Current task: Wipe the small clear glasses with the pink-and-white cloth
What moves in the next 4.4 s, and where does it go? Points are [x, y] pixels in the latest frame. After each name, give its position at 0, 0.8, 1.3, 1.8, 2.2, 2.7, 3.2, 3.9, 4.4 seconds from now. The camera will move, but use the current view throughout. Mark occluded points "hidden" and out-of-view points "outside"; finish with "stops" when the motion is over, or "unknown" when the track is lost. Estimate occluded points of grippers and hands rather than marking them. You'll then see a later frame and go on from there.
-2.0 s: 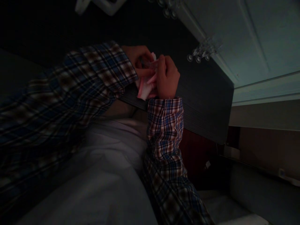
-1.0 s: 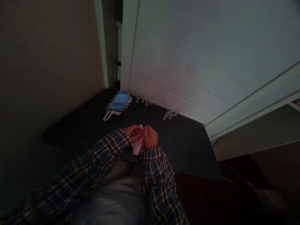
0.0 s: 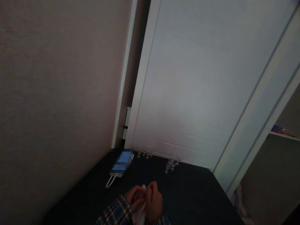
pink-and-white cloth: [141, 209] [140, 213] stops

